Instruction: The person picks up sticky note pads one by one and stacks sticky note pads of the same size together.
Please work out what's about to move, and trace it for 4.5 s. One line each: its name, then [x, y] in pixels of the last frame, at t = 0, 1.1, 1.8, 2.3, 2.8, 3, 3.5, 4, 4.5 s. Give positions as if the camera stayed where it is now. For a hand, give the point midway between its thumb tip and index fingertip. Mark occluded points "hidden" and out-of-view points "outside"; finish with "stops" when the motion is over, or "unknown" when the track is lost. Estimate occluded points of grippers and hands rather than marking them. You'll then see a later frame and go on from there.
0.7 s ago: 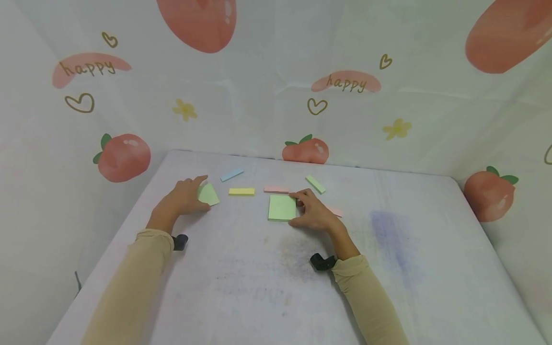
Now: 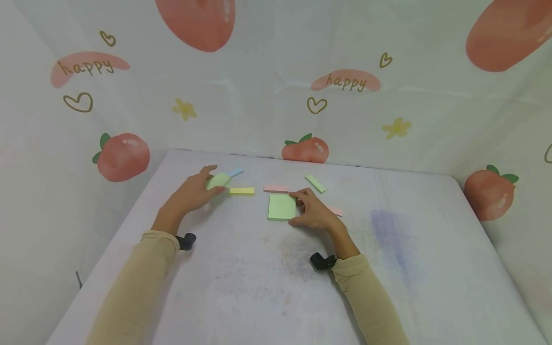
green square sticky note pad: [217, 181] [263, 189] [278, 190] [277, 192] [282, 197] [285, 201] [286, 199] [287, 189] [284, 190]
left hand: [216, 177] [264, 192] [279, 192] [278, 194] [283, 199] [286, 203] [285, 200] [282, 192] [278, 191]
right hand: [287, 208] [287, 209] [287, 208] [286, 209] [295, 190] [295, 189] [296, 190] [299, 188] [291, 188]

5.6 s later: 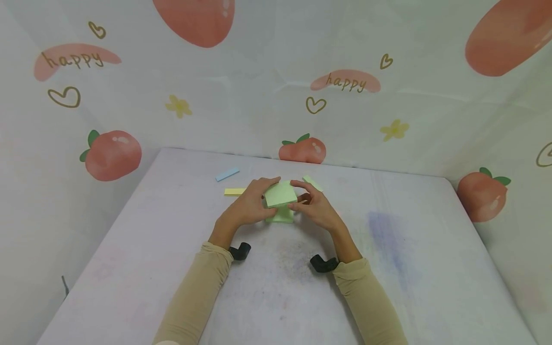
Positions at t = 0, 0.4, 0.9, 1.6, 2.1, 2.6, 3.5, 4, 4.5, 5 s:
green square sticky note pad: [280, 194] [281, 197] [279, 203] [279, 208] stops
left hand: [276, 194] [277, 198] [274, 206] [271, 209] [270, 209] [271, 208] [268, 208] [268, 209] [265, 199] [259, 184]
right hand: [287, 195] [285, 200] [284, 207] [283, 211] [285, 211] [286, 212] [286, 212] [286, 212] [287, 200] [286, 186]

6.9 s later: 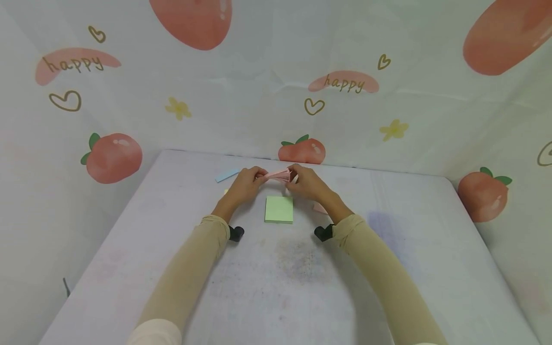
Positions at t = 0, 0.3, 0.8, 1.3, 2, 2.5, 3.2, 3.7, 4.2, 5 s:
pink narrow sticky note pad: [277, 175] [280, 175] [282, 179] [281, 183] stops
yellow narrow sticky note pad: [227, 192] [227, 192] [227, 192] [227, 192] [227, 192] [227, 192] [227, 192] [227, 192] [238, 192] [242, 186]
left hand: [265, 176] [267, 176] [268, 180] [269, 183] [268, 186] [262, 185] [227, 189] [226, 191] [225, 193] [230, 186]
right hand: [284, 178] [285, 178] [287, 183] [288, 185] stops

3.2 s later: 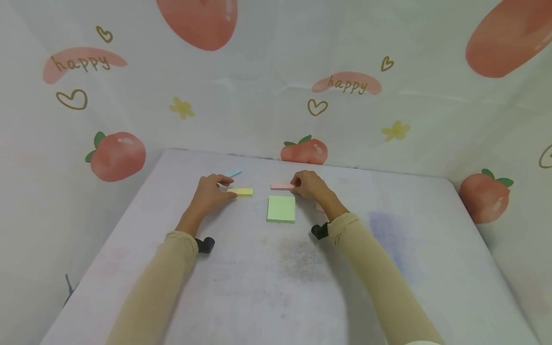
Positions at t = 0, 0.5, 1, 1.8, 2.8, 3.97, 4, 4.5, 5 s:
yellow narrow sticky note pad: [241, 192] [241, 192] [242, 191] [246, 185] [273, 174] [283, 171] stops
left hand: [230, 188] [229, 191] [228, 192] [233, 185] [263, 175] [271, 173] stops

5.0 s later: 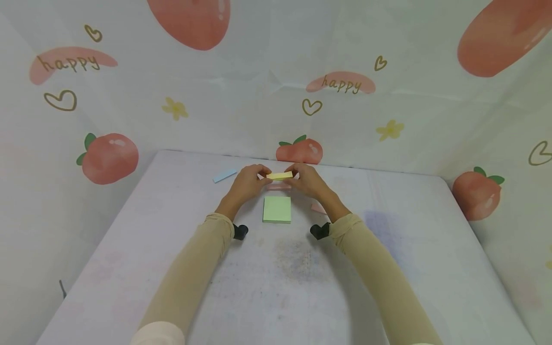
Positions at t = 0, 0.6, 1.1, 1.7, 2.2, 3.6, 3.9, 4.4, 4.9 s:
right hand: [283, 178] [282, 186] [282, 188] [284, 188] [284, 188] [306, 181] [309, 185] [310, 190] [311, 190]

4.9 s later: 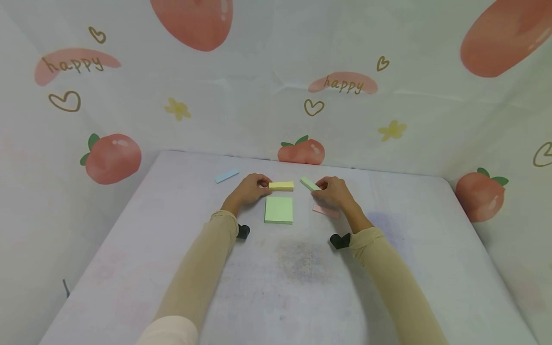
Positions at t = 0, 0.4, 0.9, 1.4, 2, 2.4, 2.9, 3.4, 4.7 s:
green narrow sticky note pad: [310, 185] [310, 184] [303, 180] [292, 178] [282, 180] stops
right hand: [313, 190] [312, 189] [306, 184] [295, 184] [286, 185] [285, 185] [284, 183] [285, 181] [287, 185]

